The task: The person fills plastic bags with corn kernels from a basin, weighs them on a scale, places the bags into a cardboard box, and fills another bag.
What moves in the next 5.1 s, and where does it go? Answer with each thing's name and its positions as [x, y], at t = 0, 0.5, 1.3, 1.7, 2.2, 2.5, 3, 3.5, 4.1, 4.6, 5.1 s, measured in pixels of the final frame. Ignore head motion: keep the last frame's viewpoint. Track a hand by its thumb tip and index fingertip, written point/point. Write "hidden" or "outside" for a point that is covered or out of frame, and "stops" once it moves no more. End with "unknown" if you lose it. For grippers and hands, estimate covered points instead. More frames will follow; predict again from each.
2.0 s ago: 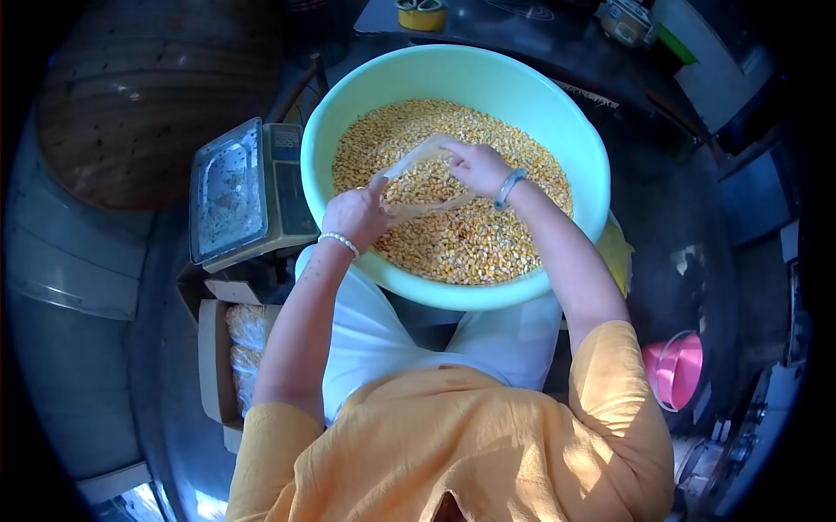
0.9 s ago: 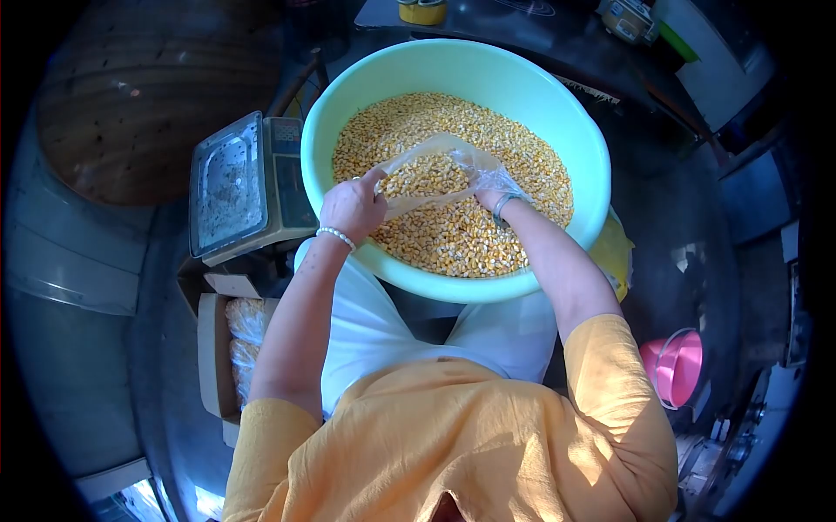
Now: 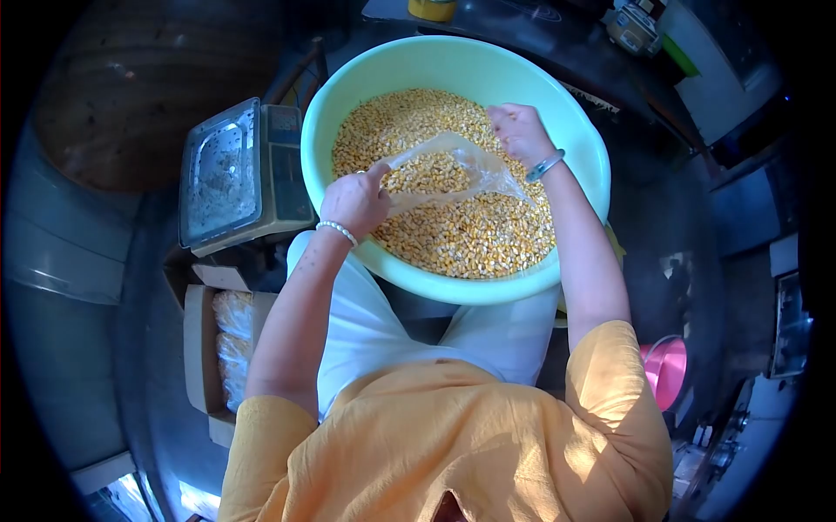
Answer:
clear plastic bag of corn kernels: [435, 172] [417, 174] [436, 171] [438, 172] [437, 172] [437, 172] [436, 171] [431, 171] [418, 178] [426, 170] [420, 164]
left hand: [379, 191]/[383, 174] [377, 190]/[383, 172] [380, 195]/[384, 175] [380, 192]/[384, 174] [381, 192]/[383, 175] [380, 191]/[382, 176] [380, 193]/[383, 176] [386, 193]/[384, 165] [380, 190]/[377, 157] [392, 179]/[360, 155] [372, 159]/[370, 167]
right hand: [486, 114]/[489, 132] [427, 153]/[435, 155] [507, 170]/[507, 167] [473, 187]/[478, 181] [471, 192]/[475, 181] [474, 188]/[480, 179] [492, 164]/[498, 174] [445, 140]/[449, 142] [410, 150]/[410, 150] [459, 161]/[472, 121] [455, 129]/[459, 138]

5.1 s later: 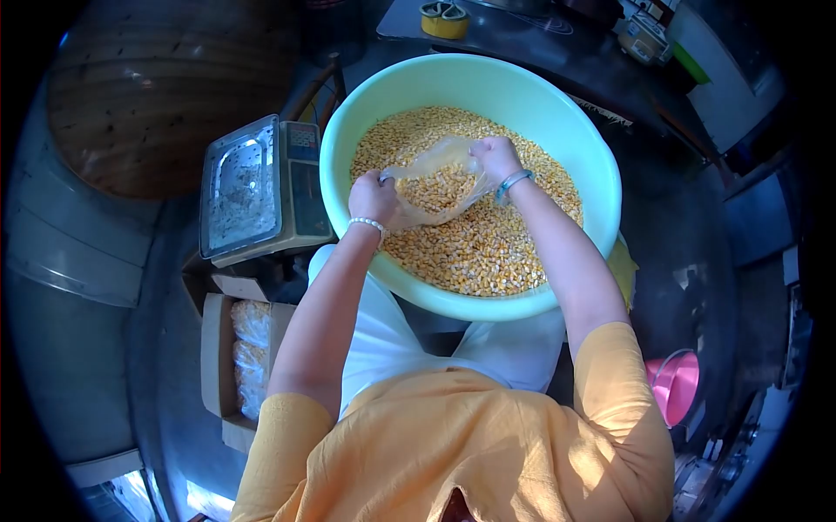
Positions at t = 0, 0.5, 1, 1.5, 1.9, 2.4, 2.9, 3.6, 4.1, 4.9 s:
clear plastic bag of corn kernels: [435, 184] [433, 188] [438, 196] [434, 197] [431, 203] [429, 203] [432, 198] [394, 150] [243, 163] [229, 177]
left hand: [388, 179]/[386, 186] [380, 163]/[377, 175] [390, 174]/[384, 197] [388, 177]/[385, 194] [382, 170]/[388, 195] [399, 188]/[387, 197] [394, 175]/[397, 187] [332, 130]/[344, 137] [186, 165]/[198, 164] [196, 187]/[202, 187]
right hand: [469, 149]/[472, 157] [467, 161]/[465, 167] [492, 189]/[494, 180] [487, 185]/[494, 194] [434, 155]/[439, 165] [443, 169]/[445, 135] [475, 171]/[476, 177] [425, 97]/[431, 106] [273, 111]/[281, 117] [234, 127]/[234, 125]

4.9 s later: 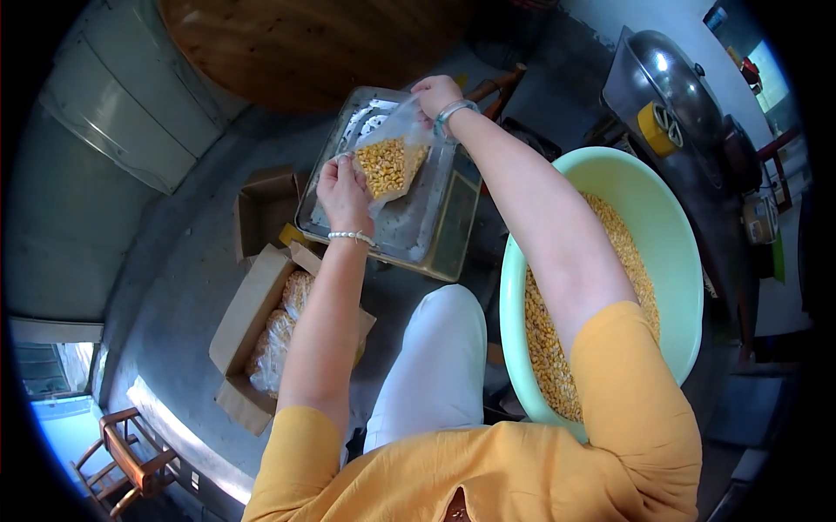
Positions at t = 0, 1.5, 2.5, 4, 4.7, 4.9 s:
clear plastic bag of corn kernels: [388, 159] [398, 174] stops
left hand: [346, 154]/[353, 158] [537, 300]/[546, 292] [566, 349]/[554, 327] [567, 341]/[549, 331] [564, 341]/[558, 330] [563, 299]/[564, 284]
right hand: [418, 96]/[415, 93] [575, 290]/[570, 277] [572, 334]/[578, 325] [576, 329]/[580, 325] [576, 328]/[579, 321] [576, 328]/[579, 318]

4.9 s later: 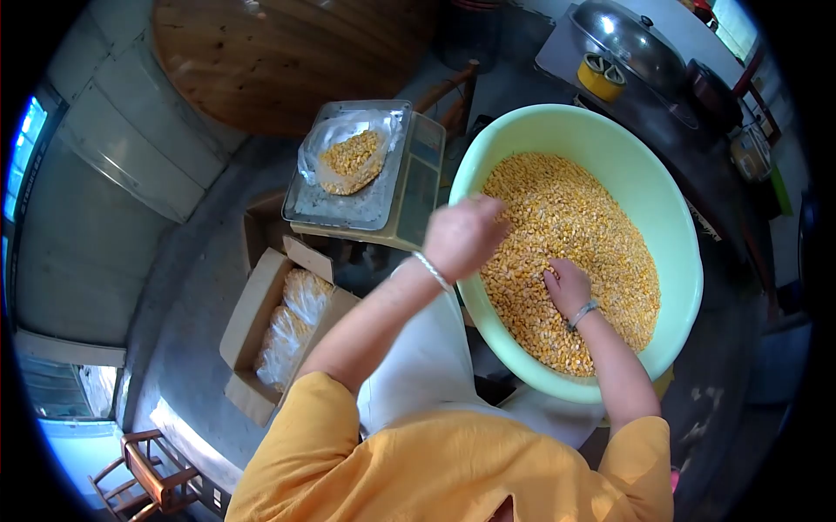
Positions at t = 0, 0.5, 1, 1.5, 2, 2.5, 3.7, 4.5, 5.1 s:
left hand: [495, 221]/[493, 208] [363, 140]/[348, 140] [352, 144]/[353, 143] [356, 126]/[349, 139] [536, 236]/[520, 236] [527, 281]/[519, 279] [359, 146]/[348, 143] [369, 152]/[354, 151] [351, 135]/[347, 138]

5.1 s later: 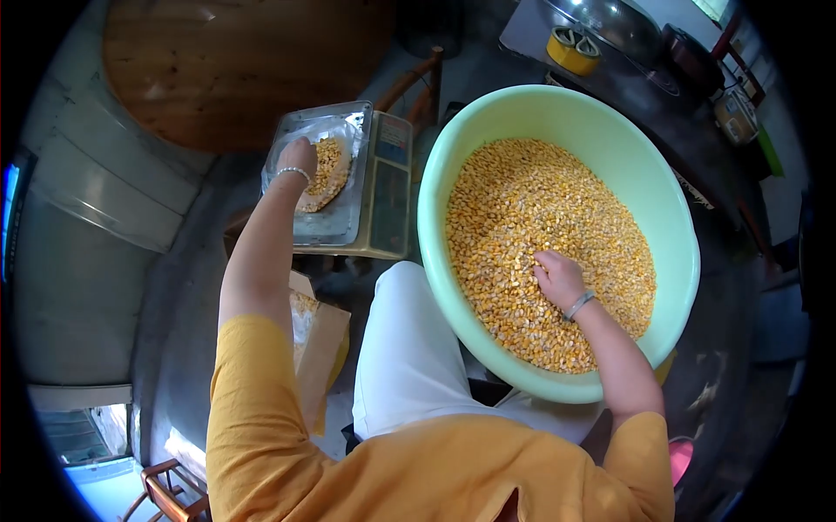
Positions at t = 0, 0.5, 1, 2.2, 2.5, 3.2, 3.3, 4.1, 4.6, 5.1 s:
left hand: [310, 147]/[307, 150] [499, 230]/[491, 231] [500, 290]/[496, 290] [523, 297]/[520, 292] [521, 295]/[521, 291] [516, 298]/[511, 287] [504, 302]/[501, 291] [316, 257]/[318, 254] [281, 191]/[271, 205] [271, 177]/[272, 185]

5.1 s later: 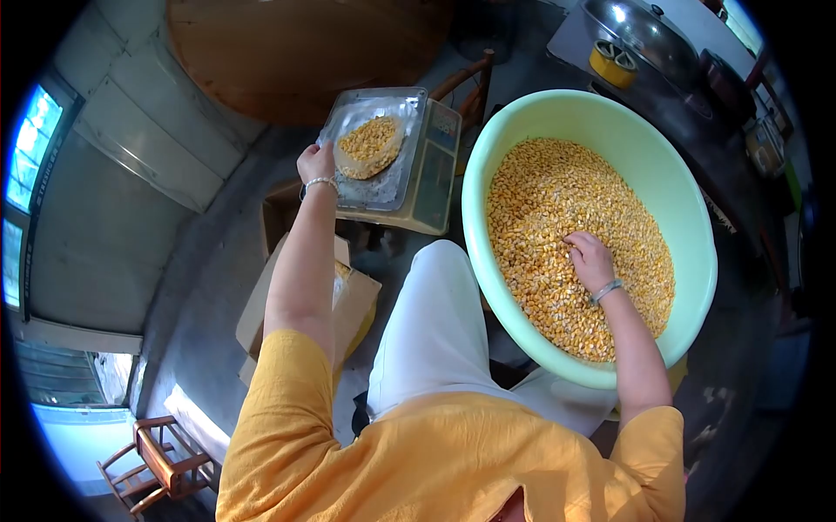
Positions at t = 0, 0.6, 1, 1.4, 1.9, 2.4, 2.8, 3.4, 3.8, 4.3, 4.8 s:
clear plastic bag of corn kernels: [366, 142] [380, 136] [381, 129] [370, 135] [372, 129] [375, 143] [377, 141] [377, 141] [380, 142] [370, 129] [382, 122]
left hand: [328, 141]/[327, 149] [364, 115]/[342, 113] [389, 138]/[364, 127] [409, 128]/[398, 95] [384, 108]/[385, 103] [360, 126]/[358, 132] [359, 111]/[357, 118] [359, 128]/[360, 135] [378, 132]/[365, 132] [358, 89]/[358, 101] [371, 77]/[364, 87]

